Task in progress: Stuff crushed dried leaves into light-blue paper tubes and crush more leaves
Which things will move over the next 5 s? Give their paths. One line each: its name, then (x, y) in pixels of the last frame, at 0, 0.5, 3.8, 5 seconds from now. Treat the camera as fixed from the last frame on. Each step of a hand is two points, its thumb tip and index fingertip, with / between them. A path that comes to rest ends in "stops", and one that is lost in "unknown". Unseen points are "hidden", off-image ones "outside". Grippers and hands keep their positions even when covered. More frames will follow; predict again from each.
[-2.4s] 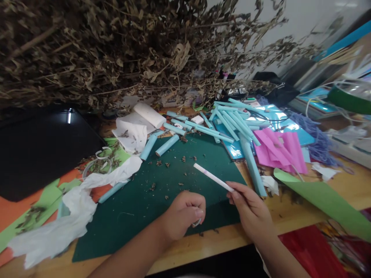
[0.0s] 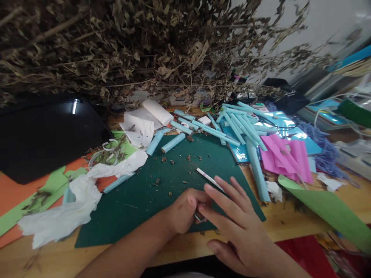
left hand: (189, 194)/(204, 221) (190, 195)/(204, 223) (204, 195)/(202, 218) (203, 193)/(204, 220)
right hand: (208, 240)/(200, 207) (229, 192)/(226, 169) unknown

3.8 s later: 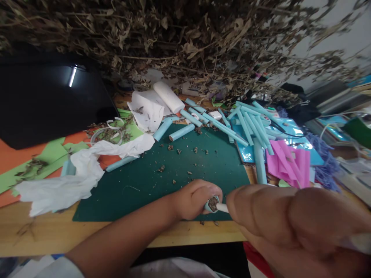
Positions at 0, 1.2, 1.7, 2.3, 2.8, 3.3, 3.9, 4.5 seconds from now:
white pen-like stick: hidden hidden hidden (261, 229) (216, 209) (228, 166) (224, 174) (221, 182)

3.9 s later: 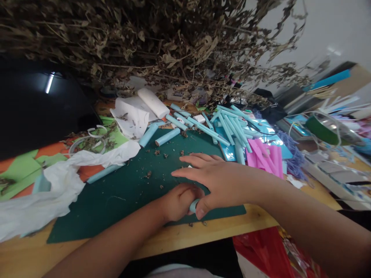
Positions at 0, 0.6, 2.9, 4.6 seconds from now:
white pen-like stick: (209, 175) (206, 183) stops
light-blue paper tube stuffed with leaves: (195, 207) (196, 207) outside (178, 214)
left hand: (197, 192)/(195, 208) (200, 193)/(195, 211) outside (171, 176)/(172, 165)
right hand: (196, 217)/(171, 173) (208, 192)/(186, 143) outside/(186, 267) (194, 276)/(174, 239)

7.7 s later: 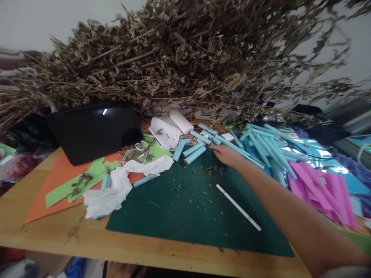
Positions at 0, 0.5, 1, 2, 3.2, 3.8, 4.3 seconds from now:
small pile of crushed dried leaves: (215, 169) (215, 169) (211, 168) (195, 183) (191, 196) stops
right hand: (211, 151)/(210, 148) (207, 146)/(209, 145) (210, 162)/(209, 162) (190, 172)/(186, 177) (194, 180)/(195, 186) (203, 188)/(203, 186) (268, 231)/(256, 224)

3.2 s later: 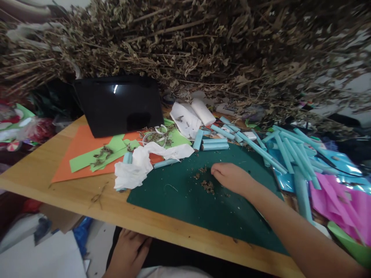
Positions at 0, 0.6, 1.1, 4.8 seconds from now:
left hand: (148, 238)/(152, 237) (149, 245)/(155, 243) (213, 277)/(220, 277) (254, 82)/(233, 63)
right hand: (215, 170)/(214, 177) (223, 180)/(221, 178) (296, 232)/(283, 223) outside/(362, 193)

